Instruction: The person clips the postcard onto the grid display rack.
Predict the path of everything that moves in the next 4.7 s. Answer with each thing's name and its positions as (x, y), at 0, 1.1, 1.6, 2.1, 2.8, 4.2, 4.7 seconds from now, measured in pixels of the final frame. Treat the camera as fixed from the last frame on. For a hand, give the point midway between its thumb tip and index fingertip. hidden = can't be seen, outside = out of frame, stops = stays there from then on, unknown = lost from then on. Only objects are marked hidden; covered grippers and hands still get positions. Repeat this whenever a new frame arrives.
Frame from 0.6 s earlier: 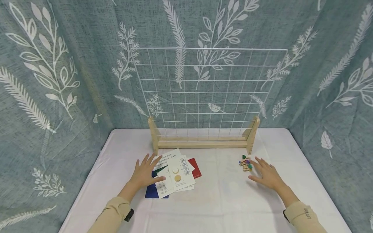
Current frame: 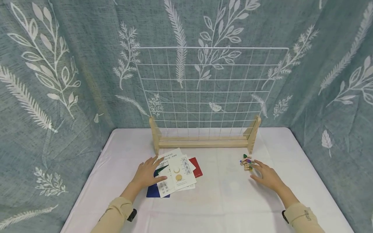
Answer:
left hand: (158, 166) (162, 170) (164, 167) (166, 164) stops

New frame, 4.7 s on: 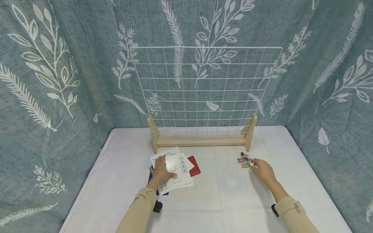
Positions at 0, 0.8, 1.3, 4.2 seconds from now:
cream postcard with gold moon: (177, 169) (179, 165) (179, 164) (169, 122)
left hand: (164, 163) (166, 159) (166, 157) (157, 123)

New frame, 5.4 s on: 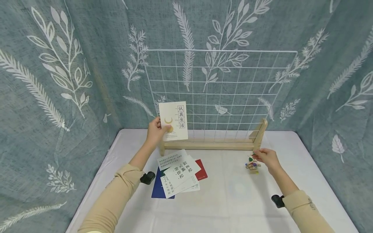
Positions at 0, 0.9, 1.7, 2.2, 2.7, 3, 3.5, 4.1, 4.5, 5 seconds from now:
cream postcard with gold moon: (174, 121) (170, 118) (167, 111) (164, 108) (163, 103) (162, 97) (161, 93) (162, 84) (161, 80) (161, 79)
wooden clip with teal decoration: (255, 154) (248, 144) (243, 135) (237, 132) (228, 129) (223, 125) (215, 113) (203, 93) (196, 72) (190, 59)
left hand: (162, 122) (158, 118) (154, 111) (153, 110) (151, 105) (150, 99) (149, 95) (149, 86) (148, 82) (150, 81)
right hand: (245, 150) (240, 139) (234, 133) (230, 130) (222, 127) (216, 122) (208, 113) (198, 93) (191, 74) (185, 60)

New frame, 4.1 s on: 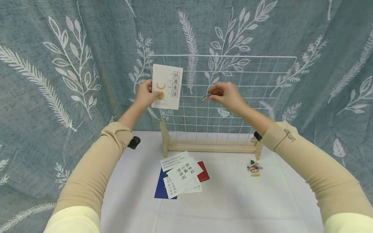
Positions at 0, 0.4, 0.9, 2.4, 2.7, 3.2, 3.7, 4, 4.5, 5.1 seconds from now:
wooden clip with teal decoration: (206, 96) (200, 76) (193, 64) (181, 64) stops
right hand: (201, 97) (194, 78) (189, 65) (177, 64) (177, 63) (178, 63) (182, 65) (183, 68) (188, 74) (200, 86)

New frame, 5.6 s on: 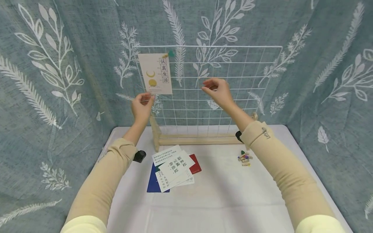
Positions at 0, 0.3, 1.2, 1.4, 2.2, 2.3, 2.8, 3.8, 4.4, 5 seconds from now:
left hand: (146, 95) (150, 101) (159, 126) (159, 128) (163, 142) (163, 144) (164, 153) (164, 164) stops
right hand: (195, 87) (197, 91) (206, 114) (208, 116) (213, 134) (214, 137) (218, 147) (228, 152) (234, 154) (239, 156)

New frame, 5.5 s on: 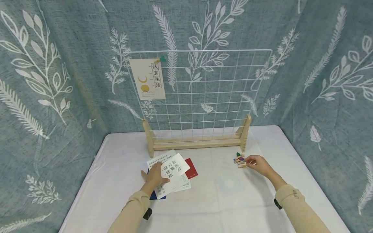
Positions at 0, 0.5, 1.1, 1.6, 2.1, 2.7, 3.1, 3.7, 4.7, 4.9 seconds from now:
white postcard with large black characters: (173, 168) (174, 167) (173, 168) (177, 170) (177, 166) (178, 161) (180, 160) (184, 161) (183, 157) (183, 157)
left hand: (159, 170) (159, 168) (158, 169) (160, 169) (161, 167) (164, 164) (166, 162) (169, 163) stops

